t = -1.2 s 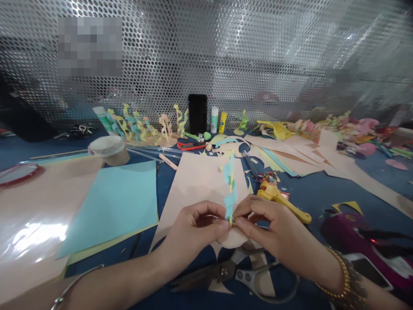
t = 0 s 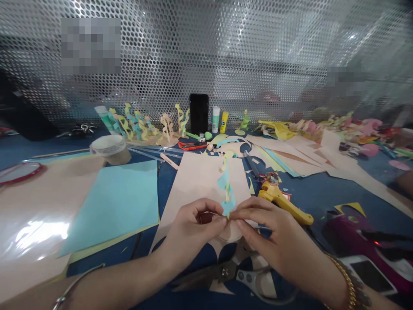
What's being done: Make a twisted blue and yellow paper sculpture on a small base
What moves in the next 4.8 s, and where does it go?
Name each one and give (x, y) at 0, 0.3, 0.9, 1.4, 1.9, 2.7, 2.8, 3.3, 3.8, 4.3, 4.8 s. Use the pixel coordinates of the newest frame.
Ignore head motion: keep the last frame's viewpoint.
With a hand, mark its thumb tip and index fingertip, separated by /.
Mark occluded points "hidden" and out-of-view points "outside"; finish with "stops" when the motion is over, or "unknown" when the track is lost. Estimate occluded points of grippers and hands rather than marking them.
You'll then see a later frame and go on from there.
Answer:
twisted blue and yellow paper sculpture on round base: (226, 193) (229, 193) (235, 198) (235, 199) (233, 198) (235, 199) (236, 199) (239, 200) (230, 192) (238, 197) (222, 206)
left hand: (229, 219)/(224, 215) (230, 219)/(224, 216) (231, 224)/(226, 220) (232, 224)/(226, 221) (231, 226)/(225, 222) (230, 224)/(226, 221) (229, 224)/(226, 221) (227, 225)/(229, 222) (225, 217)/(225, 212) (224, 219)/(228, 215) (198, 208)/(202, 196)
right hand: (240, 223)/(225, 222) (239, 220)/(228, 223) (238, 221)/(233, 224) (238, 223)/(234, 226) (236, 224)/(234, 226) (236, 224)/(233, 226) (236, 224)/(234, 226) (236, 222)/(236, 224) (248, 210)/(237, 212) (237, 214)/(233, 208) (223, 219)/(223, 225)

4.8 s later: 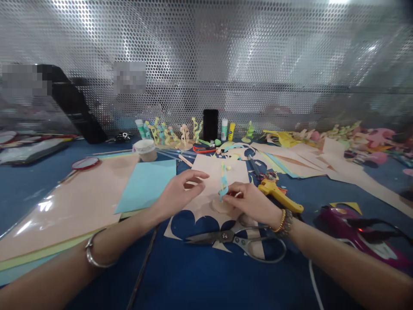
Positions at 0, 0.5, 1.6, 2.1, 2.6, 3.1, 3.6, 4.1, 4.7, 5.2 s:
twisted blue and yellow paper sculpture on round base: (224, 188) (222, 189) (221, 194) (222, 192) (223, 191) (221, 192) (225, 193) (225, 194) (226, 196) (225, 192)
left hand: (206, 184)/(210, 178) (221, 191)/(222, 189) (222, 185)/(222, 183) (219, 198)/(222, 179) (222, 207)/(224, 194) (225, 206)/(223, 195) (228, 208)/(224, 205) (224, 197)/(227, 201) (225, 199)/(226, 201) (225, 197)/(222, 198)
right hand: (225, 197)/(224, 202) (227, 202)/(222, 202) (228, 200)/(221, 194) (224, 196)/(223, 195) (226, 195)/(223, 194) (224, 199)/(221, 190) (222, 193)/(220, 185) (224, 196)/(222, 180) (224, 198)/(223, 190) (228, 194)/(225, 184)

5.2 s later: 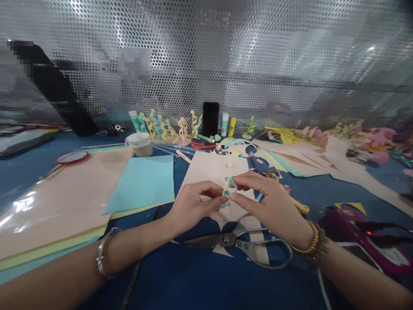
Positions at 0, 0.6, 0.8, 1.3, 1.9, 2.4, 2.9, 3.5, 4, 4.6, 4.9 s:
left hand: (227, 198)/(224, 198) (225, 201)/(223, 193) (221, 205)/(227, 190) (222, 206)/(228, 195) (221, 204)/(227, 195) (222, 204)/(227, 194) (222, 203)/(228, 185) (221, 209)/(229, 185) (221, 207)/(229, 186) (222, 211)/(231, 191) (219, 198)/(229, 172)
right hand: (232, 195)/(228, 183) (234, 209)/(224, 196) (231, 206)/(225, 200) (228, 204)/(222, 201) (226, 203)/(221, 200) (227, 203)/(222, 204) (230, 206)/(223, 207) (238, 203)/(236, 203) (237, 204)/(237, 205) (227, 206)/(223, 199) (228, 207)/(225, 202)

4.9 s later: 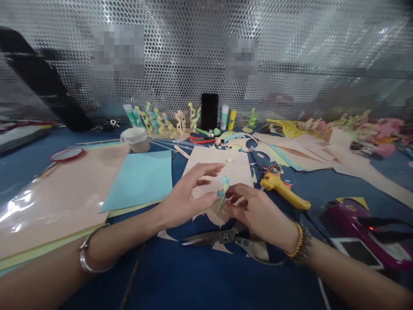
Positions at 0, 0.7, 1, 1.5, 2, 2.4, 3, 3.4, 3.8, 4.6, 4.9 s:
twisted blue and yellow paper sculpture on round base: (223, 195) (220, 198) (218, 196) (223, 194) (222, 194) (222, 194) (222, 195) (220, 196) (218, 203) stops
left hand: (217, 196)/(228, 169) (223, 181)/(227, 179) (218, 177)/(220, 177) (219, 177)/(228, 171) (204, 169)/(215, 163) (205, 177)/(216, 172) (207, 175)/(218, 170) (209, 170)/(224, 166) (221, 177)/(229, 175) (223, 180)/(227, 181) (221, 178)/(224, 183)
right hand: (226, 204)/(224, 199) (224, 208)/(222, 204) (225, 207)/(220, 201) (234, 204)/(225, 195) (234, 196)/(226, 197) (231, 198)/(228, 200) (223, 200)/(226, 199) (225, 199)/(225, 202) (224, 203)/(220, 206) stops

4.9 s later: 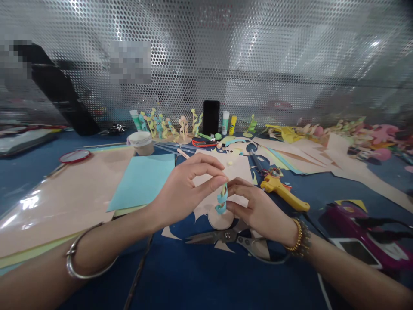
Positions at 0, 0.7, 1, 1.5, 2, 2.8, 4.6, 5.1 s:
small yellow paper piece: (230, 164) (230, 164) (230, 164) (230, 164) (230, 164) hidden (234, 176) (234, 175)
left hand: (224, 177)/(227, 182) (226, 178)/(226, 181) (222, 178)/(224, 182) (223, 179)/(223, 184) (218, 170)/(228, 173) (237, 163)/(238, 162) (233, 174)/(237, 170) (233, 175)/(237, 170)
right hand: (227, 203)/(225, 205) (227, 203)/(225, 206) (226, 205)/(221, 205) (226, 204)/(221, 205) (227, 204)/(223, 205) (277, 187)/(273, 179) (269, 192)/(266, 212) (269, 192)/(270, 213)

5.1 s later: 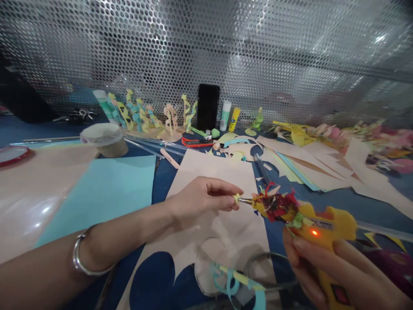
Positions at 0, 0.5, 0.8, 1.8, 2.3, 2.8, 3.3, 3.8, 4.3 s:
small yellow paper piece: (237, 198) (232, 201) (230, 206) stops
yellow hot glue gun: (314, 232) (329, 230) (341, 228) (343, 227) (348, 231) (343, 231) (339, 227) stops
left hand: (237, 201)/(242, 193) (236, 202)/(240, 190) (217, 110)/(201, 92) (223, 105)/(194, 85) (166, 100)/(168, 97) (205, 195)/(210, 185) (206, 199)/(212, 191) stops

